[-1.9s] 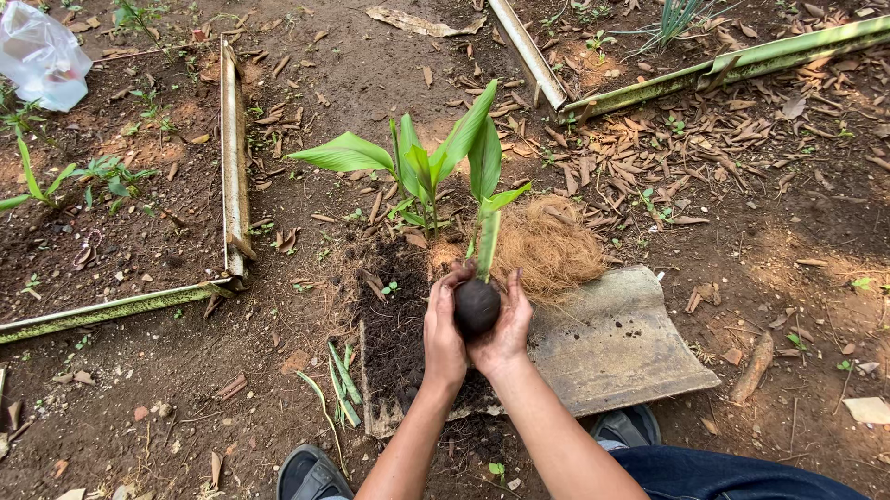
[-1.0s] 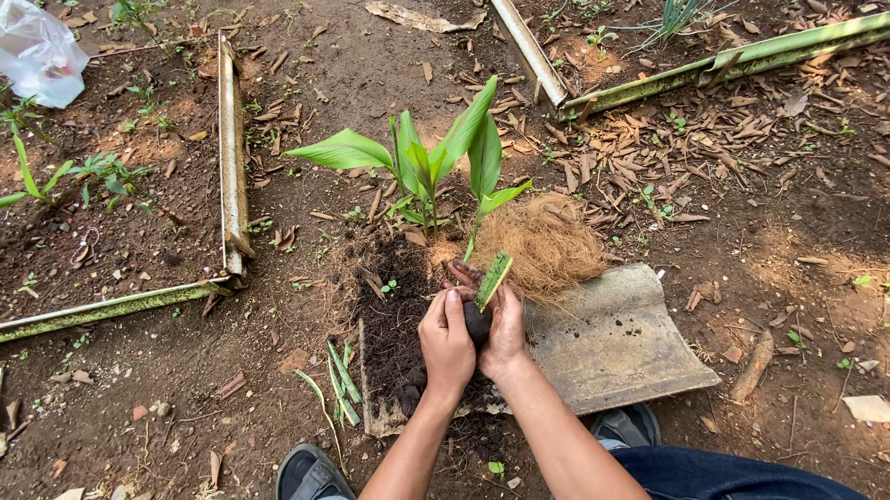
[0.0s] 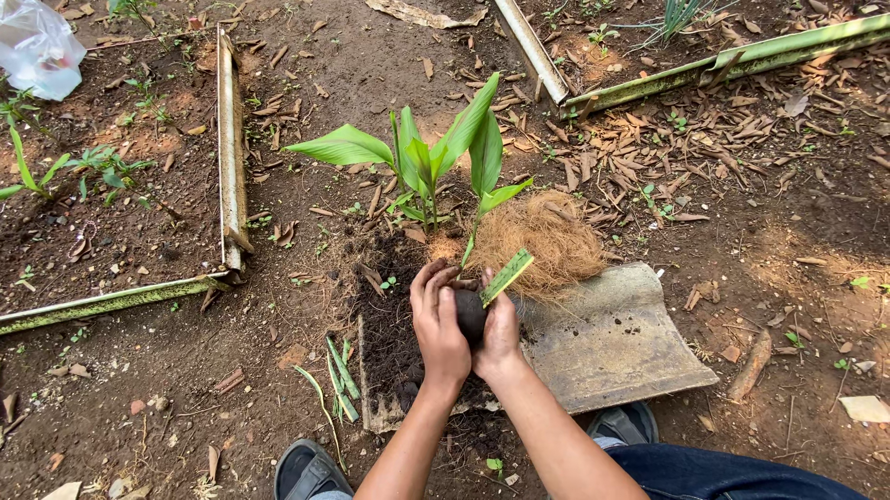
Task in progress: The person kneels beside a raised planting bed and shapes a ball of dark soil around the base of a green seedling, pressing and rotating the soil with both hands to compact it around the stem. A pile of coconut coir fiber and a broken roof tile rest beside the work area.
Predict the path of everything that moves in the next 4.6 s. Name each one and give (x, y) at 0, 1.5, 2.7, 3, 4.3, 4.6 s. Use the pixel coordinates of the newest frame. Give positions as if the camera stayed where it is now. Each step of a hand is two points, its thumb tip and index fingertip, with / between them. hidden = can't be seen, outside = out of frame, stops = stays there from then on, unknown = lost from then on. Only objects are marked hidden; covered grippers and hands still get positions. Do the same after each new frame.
dark soil ball with green leaf cutting: (470, 312) (411, 290) (415, 296) stops
small clump of dark soil: hidden hidden (466, 345) (472, 335) (479, 332) (486, 333)
left hand: (442, 289)/(451, 271) (370, 278)/(406, 267) (386, 280)/(412, 271) stops
right hand: (493, 277)/(464, 277) (434, 343)/(437, 332) (466, 311)/(452, 315) (458, 322)/(456, 314) (465, 305)/(461, 309) (489, 285)/(489, 322)

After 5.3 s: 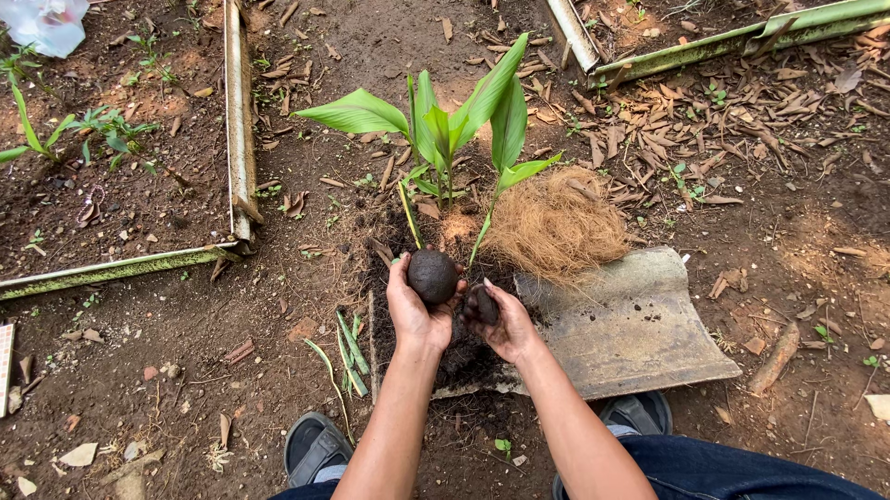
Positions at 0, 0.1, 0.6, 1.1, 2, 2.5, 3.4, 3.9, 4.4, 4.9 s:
dark soil ball with green leaf cutting: (432, 275) (432, 276) (435, 276) (433, 275) (433, 275) (433, 276) (450, 276) (453, 276) (460, 285) (460, 289)
small clump of dark soil: (485, 306) (485, 308) (485, 304) (486, 300) (486, 296) (492, 306) (500, 265) (496, 260) (500, 261) (494, 276)
left hand: (402, 256)/(428, 249) (403, 256)/(429, 249) (405, 255)/(430, 250) (403, 254)/(428, 249) (405, 254)/(428, 249) (404, 256)/(426, 251) (431, 249)/(448, 254) (433, 247)/(446, 252) (435, 247)/(457, 257) (464, 261)/(467, 259)
right hand: (484, 271)/(471, 284) (475, 285)/(471, 283) (497, 266)/(500, 304) (486, 263)/(476, 274) (504, 264)/(483, 280) (491, 269)/(486, 286) (510, 241)/(495, 244) (507, 248)/(489, 242) (482, 260)/(487, 244) (470, 276)/(469, 265)

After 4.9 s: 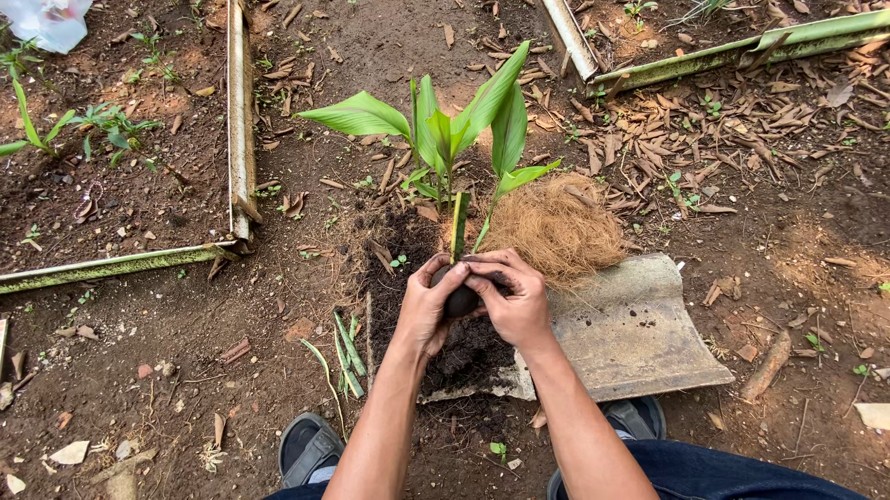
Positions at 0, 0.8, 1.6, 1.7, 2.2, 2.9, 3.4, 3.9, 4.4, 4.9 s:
small clump of dark soil: (492, 279) (494, 276) (502, 269) (507, 263) hidden hidden hidden hidden hidden hidden
left hand: (463, 264)/(466, 262) (470, 278)/(473, 268) (444, 260)/(467, 251) (442, 255)/(465, 241) (449, 256)/(460, 237) (433, 252)/(461, 255) (430, 253)/(471, 261) (438, 256)/(477, 276) (435, 257)/(475, 276) (426, 260)/(460, 271)
right hand: (468, 279)/(467, 268) (477, 285)/(472, 255) (527, 253)/(505, 226) (518, 258)/(512, 225) (497, 253)/(485, 242) (503, 253)/(498, 227) (510, 268)/(531, 219) (463, 277)/(469, 240) (494, 264)/(495, 255) (509, 255)/(509, 237)

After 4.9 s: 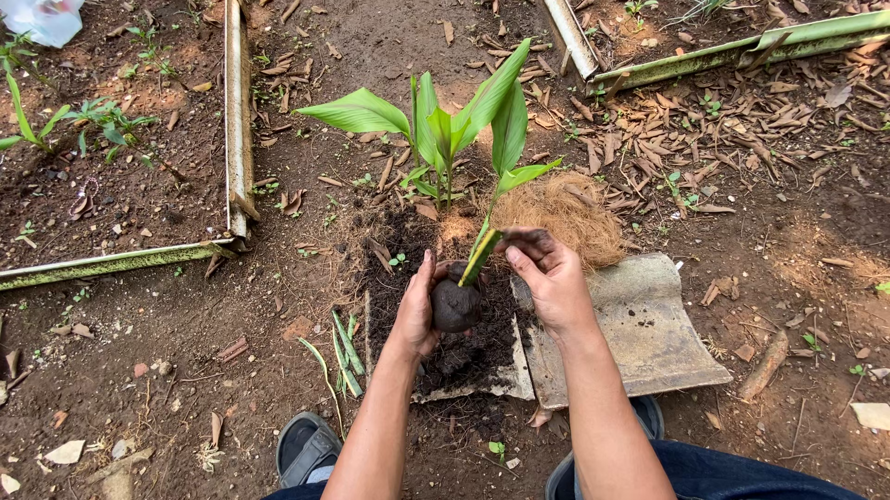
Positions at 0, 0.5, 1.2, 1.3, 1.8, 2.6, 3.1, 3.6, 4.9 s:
dark soil ball with green leaf cutting: (455, 303) (465, 320) (439, 289) (444, 293) (439, 284) (432, 280) (457, 283) (465, 287) (476, 301)
left hand: (426, 258)/(459, 270) (444, 269)/(479, 282) (407, 251)/(436, 253) (419, 252)/(449, 254) (443, 266)/(438, 243) (423, 256)/(419, 243) (422, 251)/(450, 251) (449, 263)/(459, 250) (459, 276)/(474, 268)
right hand: (509, 254)/(509, 236) (491, 277)/(492, 254) (539, 271)/(542, 257) (542, 264)/(542, 254) (558, 262)/(556, 251) (567, 250)/(581, 231) (485, 258)/(469, 236) (478, 267)/(469, 238) (494, 264)/(478, 233)

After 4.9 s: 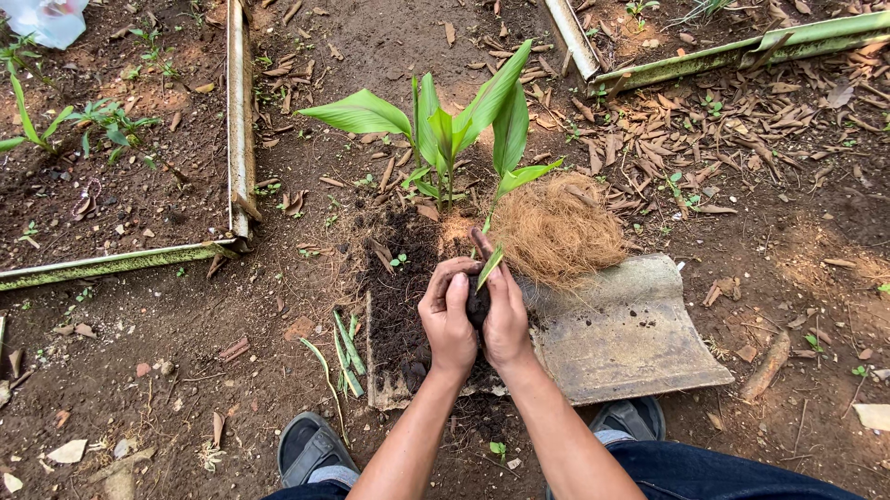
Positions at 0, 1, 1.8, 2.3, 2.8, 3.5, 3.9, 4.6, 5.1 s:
dark soil ball with green leaf cutting: (477, 301) (476, 294) (488, 271) (488, 287) (483, 296) (483, 294) (470, 302) (482, 281) (464, 300)
left hand: (460, 277)/(475, 269) (447, 276)/(473, 256) (464, 266)/(470, 238) (457, 260)/(477, 254) (456, 273)/(471, 261) (452, 269)/(468, 261) (445, 282)/(462, 269) (454, 272)/(469, 252) (451, 290)/(458, 266)
right hand: (495, 265)/(479, 234) (501, 262)/(463, 256) (525, 260)/(489, 241) (516, 253)/(487, 233) (513, 260)/(473, 244) (505, 266)/(473, 242) (490, 264)/(456, 251) (511, 252)/(469, 238) (477, 266)/(453, 263)

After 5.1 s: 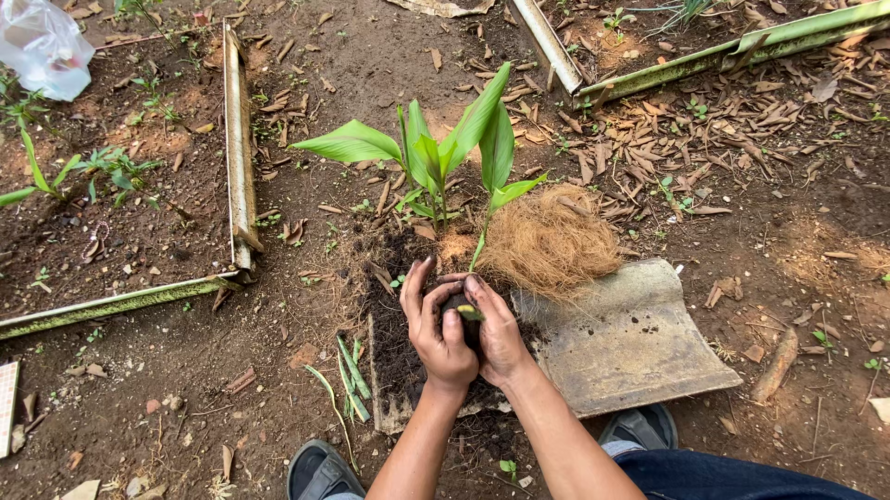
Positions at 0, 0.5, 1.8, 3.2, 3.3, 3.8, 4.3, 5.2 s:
dark soil ball with green leaf cutting: (463, 318) (461, 318) (485, 313) (476, 291) (472, 292) (468, 301) (477, 308) (477, 330)
left hand: (448, 309)/(455, 285) (441, 309)/(456, 288) (487, 311)/(479, 284) (441, 285)/(467, 265) (441, 285)/(463, 267) (444, 288)/(455, 278) (453, 289)/(463, 281) (470, 316)/(471, 303)
right hand: (474, 283)/(451, 281) (471, 286)/(450, 281) (489, 292)/(479, 276) (510, 280)/(473, 258) (506, 279)/(476, 249) (487, 292)/(466, 259) (509, 285)/(457, 274) (468, 298)/(448, 286)

